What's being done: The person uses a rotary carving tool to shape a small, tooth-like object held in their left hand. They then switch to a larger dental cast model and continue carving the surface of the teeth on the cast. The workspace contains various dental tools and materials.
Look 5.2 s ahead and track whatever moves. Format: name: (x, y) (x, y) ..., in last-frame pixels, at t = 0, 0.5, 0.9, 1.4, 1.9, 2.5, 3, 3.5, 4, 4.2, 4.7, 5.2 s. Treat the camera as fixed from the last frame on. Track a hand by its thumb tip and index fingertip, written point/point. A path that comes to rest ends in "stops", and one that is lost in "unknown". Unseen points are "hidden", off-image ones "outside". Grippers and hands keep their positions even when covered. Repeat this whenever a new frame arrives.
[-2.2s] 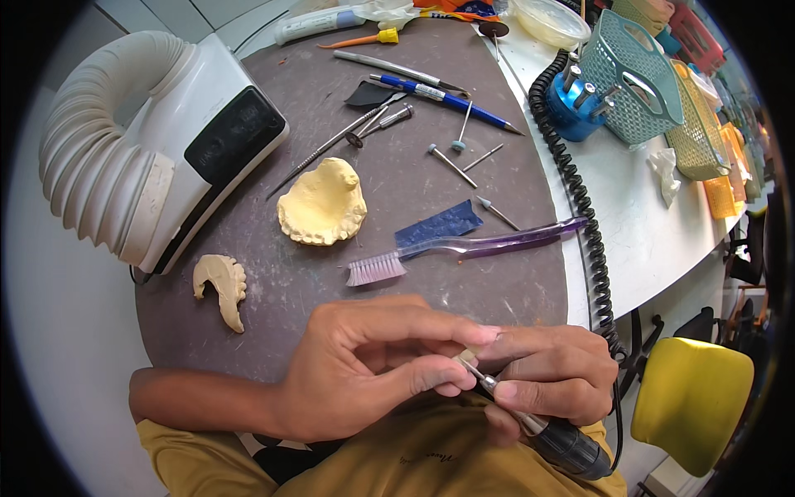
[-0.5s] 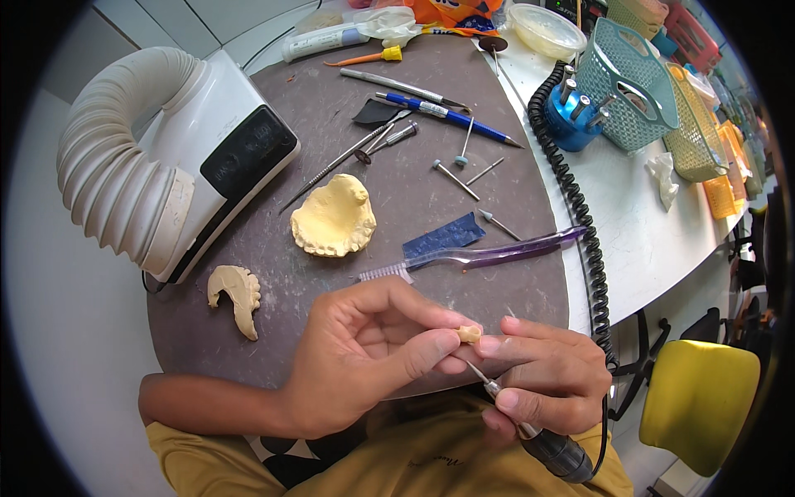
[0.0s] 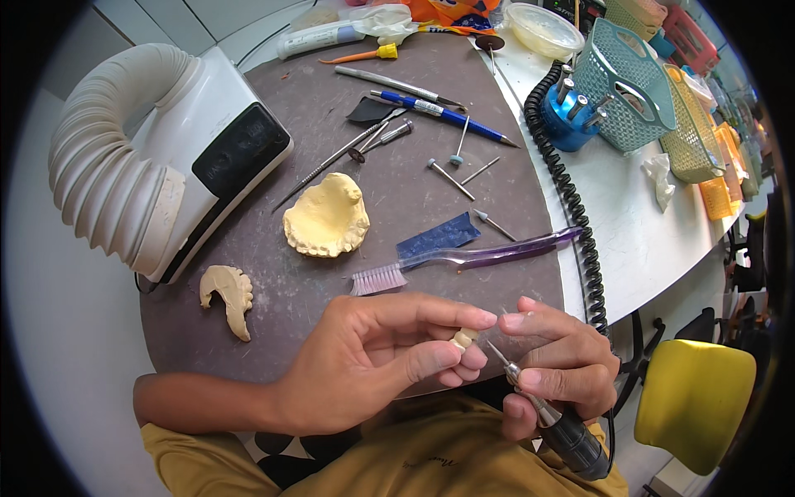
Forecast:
black and silver corded rotary handpiece: (555, 426) (552, 425) (546, 426) (547, 426) (547, 427) (544, 425) (545, 425) (544, 422) (557, 423) (558, 424) (534, 443) (536, 444)
left hand: (455, 354)/(482, 318) (453, 353)/(481, 321) (456, 355)/(478, 326) (458, 362)/(482, 331) (461, 366)/(480, 333) (457, 359)/(483, 334) (458, 355)/(482, 333) (460, 369)/(483, 336) (460, 362)/(477, 333) (453, 348)/(465, 325) (441, 354)/(457, 320) (439, 352)/(436, 329)
right hand: (490, 391)/(522, 376) (484, 387)/(513, 370) (477, 391)/(506, 368) (478, 393)/(508, 370) (479, 399)/(506, 372) (479, 400)/(505, 371) (476, 397)/(505, 369) (477, 399)/(504, 370) (486, 392)/(523, 368) (487, 393)/(525, 373) (466, 410)/(494, 400) (469, 404)/(505, 387)

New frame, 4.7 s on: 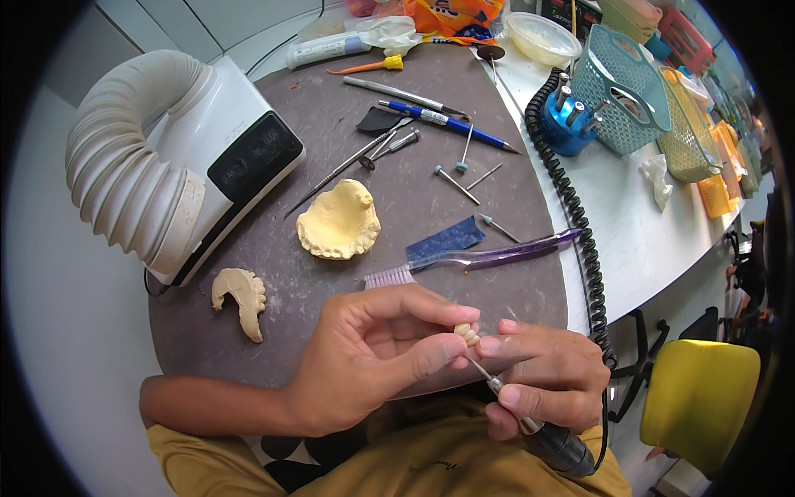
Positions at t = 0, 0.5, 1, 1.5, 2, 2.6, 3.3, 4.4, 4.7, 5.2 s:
black and silver corded rotary handpiece: (542, 435) (544, 434) (534, 431) (539, 425) (532, 427) (523, 431) stops
left hand: (450, 351)/(464, 318) (448, 348)/(445, 326) (451, 353)/(455, 317) (449, 360)/(458, 332) (454, 363)/(441, 347) (453, 362)/(441, 348) (445, 363)/(443, 346) (443, 360)/(446, 346) (451, 354)/(436, 340) (446, 354)/(431, 342)
right hand: (475, 406)/(502, 393) (478, 399)/(512, 378) (465, 394)/(500, 373) (470, 394)/(513, 371) (464, 394)/(499, 375) (463, 395)/(493, 374) (463, 395)/(489, 371) stops

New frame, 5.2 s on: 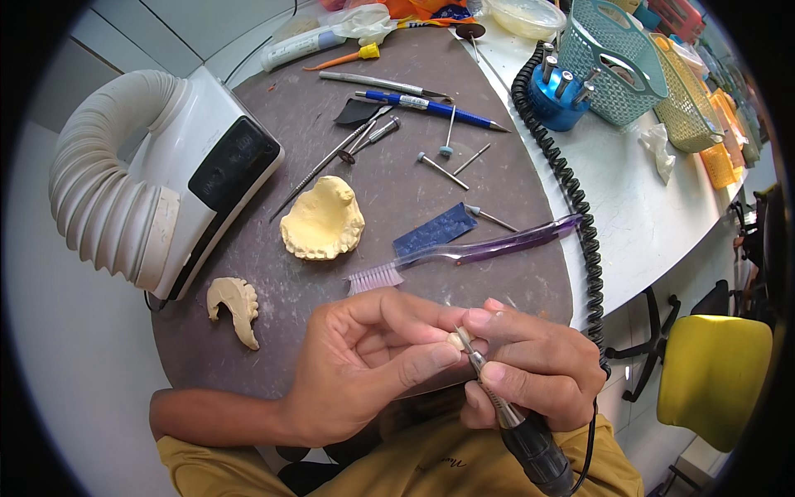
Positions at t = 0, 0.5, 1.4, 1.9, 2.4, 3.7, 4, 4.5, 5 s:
black and silver corded rotary handpiece: (519, 430) (519, 431) (520, 430) (520, 432) hidden (523, 429) (523, 429) (524, 431) (563, 410)
left hand: (441, 353)/(424, 341) (444, 352)/(427, 339) (444, 355)/(429, 338) (443, 357)/(428, 339) (442, 358)/(429, 337) (442, 365)/(443, 346) (442, 364)/(435, 346) (446, 358)/(434, 342) (436, 345)/(424, 322)

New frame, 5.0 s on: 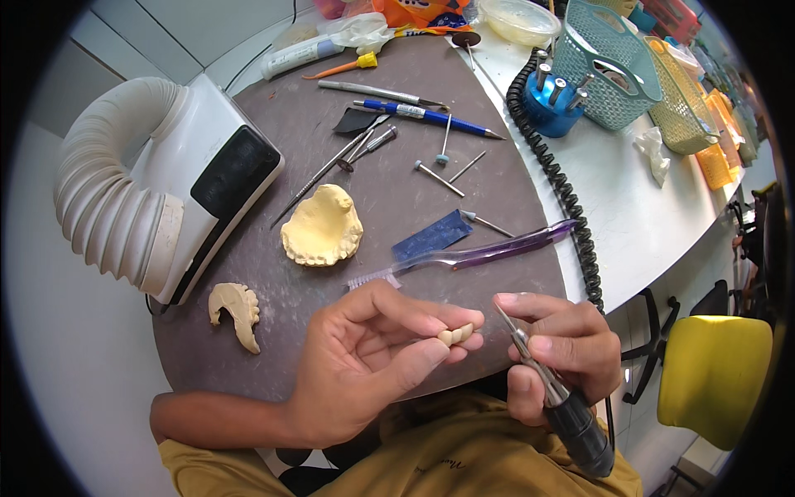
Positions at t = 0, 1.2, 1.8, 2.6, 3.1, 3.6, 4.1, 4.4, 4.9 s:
small ivory dental bridge: (456, 334) (427, 296) (436, 288) (436, 288) (440, 295) (444, 301) stops
black and silver corded rotary handpiece: (564, 408) (584, 192) (566, 188) (561, 196) (561, 196) (561, 196) (561, 196) (561, 196) (570, 194)
translucent purple toothbrush: (465, 257) (465, 257) (465, 257) (565, 294) (487, 301) (560, 319) (452, 204) (445, 198) (468, 213)
left hand: (439, 346)/(428, 324) (429, 311)/(438, 274) (431, 304)/(450, 263) (431, 305)/(445, 268) (441, 319)/(454, 283) (443, 318)/(459, 289) (438, 317)/(456, 285) stops
right hand: (490, 379)/(535, 338) (595, 244)/(602, 200) (579, 245)/(592, 190) (604, 282)/(599, 277) (550, 296)/(548, 275) (602, 303)/(595, 283) (524, 221)/(527, 203) (549, 218)/(556, 200) (568, 259)/(619, 248)

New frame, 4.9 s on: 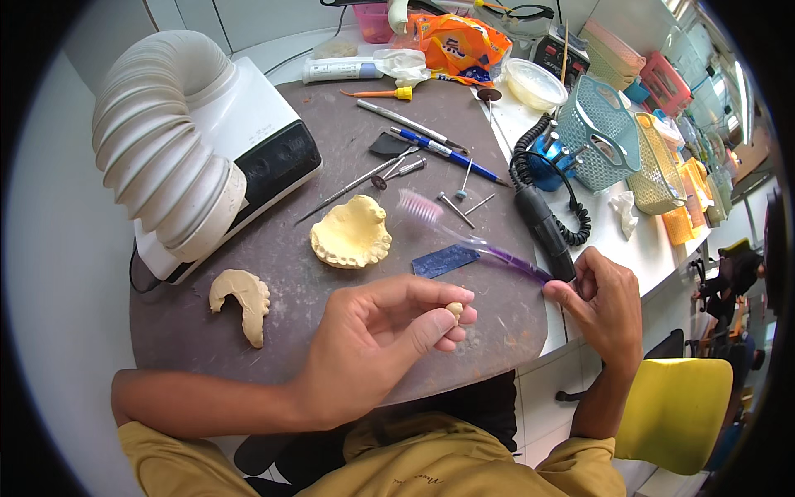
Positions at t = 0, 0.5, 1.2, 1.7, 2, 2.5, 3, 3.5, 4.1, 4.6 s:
small ivory dental bridge: (453, 311) (458, 314) (468, 332) stops
black and silver corded rotary handpiece: (549, 239) (592, 242) (555, 398) (536, 415) (534, 412) (531, 412) stops
left hand: (453, 317)/(464, 298) (453, 323)/(462, 306) (458, 337)/(474, 317) (457, 341)/(466, 328) (454, 342)/(454, 332) (458, 344)/(458, 333) (459, 342)/(455, 331) stops
right hand: (543, 291)/(585, 286) (596, 285)/(593, 301) (500, 370)/(522, 337) (472, 380)/(516, 364) (473, 380)/(512, 361) (469, 381)/(503, 362) (470, 382)/(503, 363) (470, 378)/(504, 358) (464, 384)/(501, 361) (464, 385)/(500, 361)

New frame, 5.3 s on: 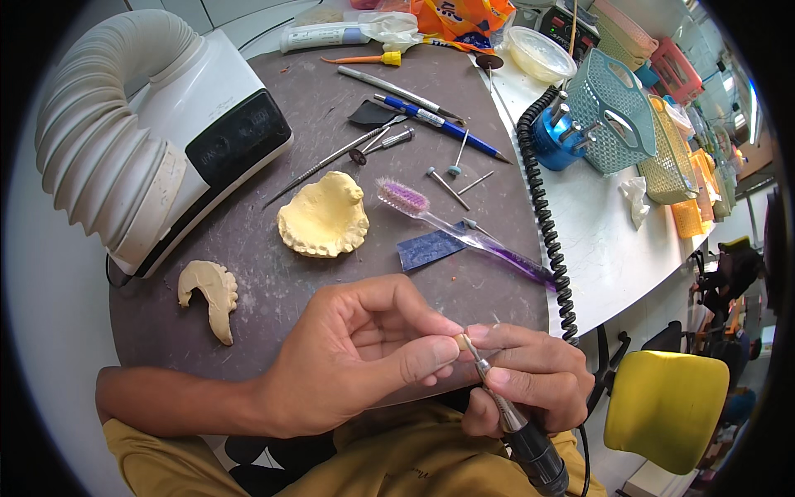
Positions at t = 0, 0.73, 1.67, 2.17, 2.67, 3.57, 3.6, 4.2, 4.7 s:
left hand: (445, 352)/(447, 336) (446, 352)/(438, 337) (442, 361)/(444, 341) (446, 349)/(457, 327) stops

